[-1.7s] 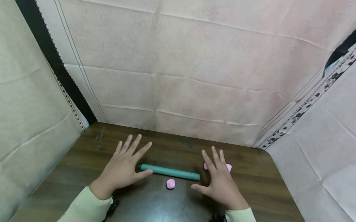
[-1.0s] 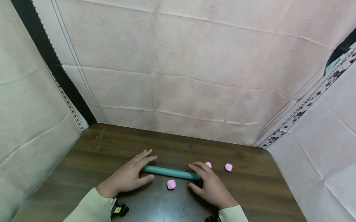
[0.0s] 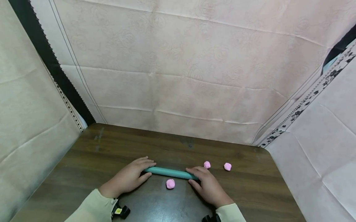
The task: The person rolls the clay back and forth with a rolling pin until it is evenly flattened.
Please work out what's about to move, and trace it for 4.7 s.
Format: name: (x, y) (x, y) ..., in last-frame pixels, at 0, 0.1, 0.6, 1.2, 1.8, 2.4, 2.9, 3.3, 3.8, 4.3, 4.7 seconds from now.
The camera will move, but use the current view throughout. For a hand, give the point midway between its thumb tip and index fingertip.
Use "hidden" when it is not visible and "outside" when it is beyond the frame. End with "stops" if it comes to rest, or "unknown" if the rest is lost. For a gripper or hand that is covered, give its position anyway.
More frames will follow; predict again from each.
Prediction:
teal rolling pin: (170, 173) (170, 173) (170, 175) (169, 177) (169, 182) (168, 185) (168, 188) (168, 189) (168, 189) (168, 186) (168, 183)
left hand: (153, 169) (154, 170) (158, 174) (157, 175) (159, 181) (162, 184) (163, 187) (162, 188) (163, 188) (165, 182) (165, 178)
right hand: (186, 175) (186, 175) (182, 176) (183, 179) (181, 185) (175, 185) (174, 188) (170, 190) (170, 188) (171, 181) unknown

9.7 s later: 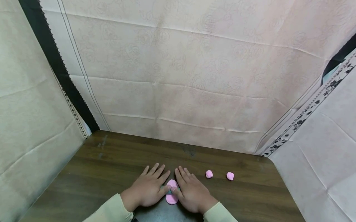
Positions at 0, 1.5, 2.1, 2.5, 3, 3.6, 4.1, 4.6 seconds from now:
teal rolling pin: (170, 192) (169, 200) (169, 203) (170, 199) (167, 191) (170, 186) (171, 183) (171, 181)
left hand: (170, 180) (167, 198) (167, 202) (168, 196) (169, 184) (169, 168) unknown
right hand: (172, 179) (169, 198) (170, 202) (170, 193) unknown

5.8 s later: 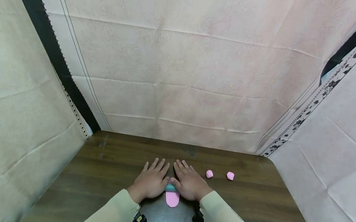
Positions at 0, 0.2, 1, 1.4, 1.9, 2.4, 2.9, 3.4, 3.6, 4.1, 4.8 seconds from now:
teal rolling pin: (171, 188) (170, 191) (170, 200) (169, 204) (170, 207) (169, 204) (170, 197) (170, 191) (171, 190) stops
pink clay piece: (172, 197) (172, 198) (171, 191) (171, 188) (172, 189) (171, 191) (170, 191) (172, 201) stops
left hand: (169, 171) (169, 175) (169, 195) (169, 202) (169, 209) (169, 199) (170, 186) (168, 173) (169, 171) (169, 165) unknown
right hand: (171, 171) (171, 175) (168, 193) (168, 201) (170, 203) (169, 197) (170, 183) (171, 173) (171, 171) (171, 166) unknown

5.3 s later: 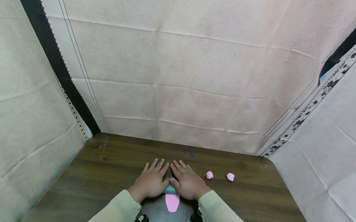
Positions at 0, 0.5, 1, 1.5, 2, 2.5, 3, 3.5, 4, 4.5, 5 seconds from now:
teal rolling pin: (171, 190) (170, 194) (168, 199) (169, 204) (168, 205) (170, 201) (169, 198) (170, 193) (170, 188) (170, 184) (170, 184)
pink clay piece: (172, 200) (172, 203) (171, 206) (169, 195) (168, 195) (168, 195) (171, 205) (172, 202) (172, 198) stops
left hand: (169, 171) (169, 178) (169, 186) (168, 196) (168, 198) (169, 191) (168, 183) (168, 174) (167, 166) (168, 160) (169, 158)

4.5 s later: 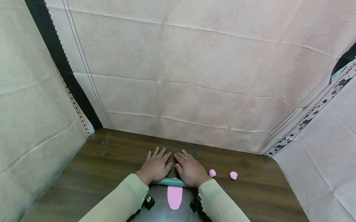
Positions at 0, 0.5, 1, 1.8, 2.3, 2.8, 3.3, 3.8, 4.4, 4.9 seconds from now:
teal rolling pin: (172, 182) (173, 181) (174, 182) (175, 173) stops
left hand: (170, 158) (171, 156) (172, 167) (171, 155) (169, 169) (163, 173) stops
right hand: (174, 160) (174, 159) (176, 165) (178, 154) (178, 153) (171, 191) (170, 211) (171, 207) stops

